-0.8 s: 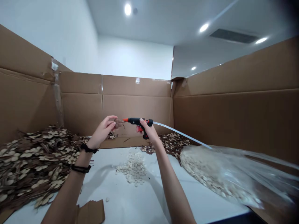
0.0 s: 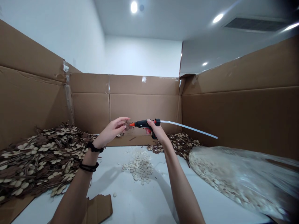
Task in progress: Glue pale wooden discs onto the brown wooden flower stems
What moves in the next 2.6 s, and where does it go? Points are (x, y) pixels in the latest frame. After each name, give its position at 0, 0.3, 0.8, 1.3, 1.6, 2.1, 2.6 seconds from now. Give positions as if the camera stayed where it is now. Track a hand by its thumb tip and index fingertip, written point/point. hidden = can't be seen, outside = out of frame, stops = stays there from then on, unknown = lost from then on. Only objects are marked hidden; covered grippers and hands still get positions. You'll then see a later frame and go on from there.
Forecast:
brown wooden flower stem: (128, 125) (128, 126) (130, 128) (133, 131) (135, 129) (134, 129) (135, 126)
left hand: (128, 126)/(131, 120) (127, 125)/(130, 119) (128, 127)/(126, 125) (132, 128)/(132, 126) (133, 145)/(132, 147) (133, 159)/(130, 159) (133, 124)/(132, 124)
right hand: (147, 119)/(148, 130) (147, 119)/(149, 129) (136, 126)/(138, 126) (136, 129)/(138, 129) (138, 127)/(140, 126) (138, 127)/(140, 126) (138, 124)/(141, 124)

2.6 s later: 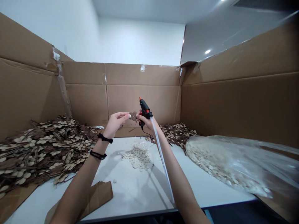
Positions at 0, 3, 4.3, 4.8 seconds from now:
black and orange hot glue gun: (145, 109) (180, 104) (143, 116) (139, 118)
left hand: (131, 115)/(130, 115) (120, 138)/(118, 138) (126, 116)/(127, 118) (124, 114)/(123, 116)
right hand: (136, 115)/(139, 114) (178, 104)/(175, 110) (145, 108)/(146, 123) (132, 124)/(135, 123)

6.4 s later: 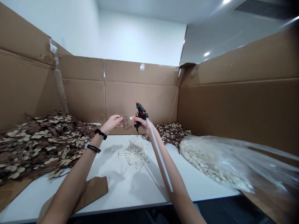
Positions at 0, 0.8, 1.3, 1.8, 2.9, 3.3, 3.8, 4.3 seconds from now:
black and orange hot glue gun: (141, 111) (138, 109) (139, 108) (136, 109) (143, 117) (140, 112) (140, 107) (152, 104)
brown wooden flower stem: (125, 121) (128, 119) (128, 117) (128, 118) (137, 124) (131, 121) (130, 118) (125, 113)
small pale wooden disc: (131, 118) (128, 118) (127, 116) hidden (138, 123) (132, 120) (128, 115) (123, 109)
left hand: (126, 118)/(124, 120) (130, 117)/(128, 120) (128, 115)/(127, 117) (127, 116)/(126, 119) (76, 111)/(75, 114) (121, 115)/(121, 121) (130, 112)/(129, 120) (122, 107)/(124, 115)
right hand: (133, 119)/(137, 117) (129, 117)/(135, 115) (129, 113)/(134, 115) (127, 115)/(133, 116) (138, 123)/(140, 121) (133, 118)/(135, 118) (131, 112)/(134, 114) (143, 105)/(141, 107)

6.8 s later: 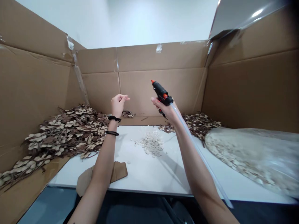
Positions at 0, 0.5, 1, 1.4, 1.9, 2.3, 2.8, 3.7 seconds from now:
black and orange hot glue gun: (162, 94) (164, 93) (165, 96) (177, 90) (208, 86) (205, 87) (197, 89) (193, 89)
right hand: (151, 98)/(156, 104) (153, 96)/(156, 105) (154, 103)/(159, 105) (169, 94)/(173, 98) (197, 87)/(197, 91) (192, 89)/(192, 91) (184, 90)/(185, 92) (183, 92)/(183, 93)

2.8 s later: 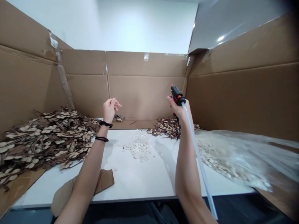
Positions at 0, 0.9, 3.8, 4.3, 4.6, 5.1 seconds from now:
black and orange hot glue gun: (178, 96) (175, 96) (164, 100) (162, 100) (159, 101) (144, 106)
right hand: (167, 97)/(168, 99) (166, 98)/(167, 99) (157, 104)/(162, 102) (154, 103)/(158, 104) (151, 105)/(155, 104) (145, 103)/(143, 115)

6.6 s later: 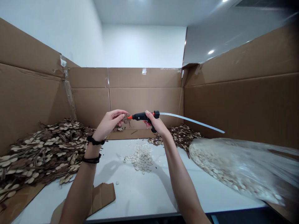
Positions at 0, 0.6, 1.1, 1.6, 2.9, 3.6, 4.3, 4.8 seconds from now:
black and orange hot glue gun: (144, 117) (147, 110) (150, 109) (151, 109) (148, 110) (150, 109) (143, 112) (143, 112)
brown wooden flower stem: (126, 119) (135, 118) (138, 117) (138, 117) (136, 118) (139, 117) (134, 121) (135, 121)
small pale wooden disc: hidden hidden hidden hidden hidden (127, 124) (133, 122) (133, 121)
left hand: (127, 115)/(129, 114) (133, 117)/(131, 116) (128, 122)/(130, 122) (135, 145)/(133, 141) (128, 146)/(126, 146) (129, 124)/(127, 125) (134, 122)/(130, 123) (135, 121)/(129, 121)
right hand: (145, 111)/(148, 123) (139, 116)/(142, 118) (142, 117)/(145, 115) (142, 116)/(145, 115) (140, 117)/(143, 116) (143, 116)/(146, 115) (138, 117)/(136, 113) (138, 118)/(136, 114)

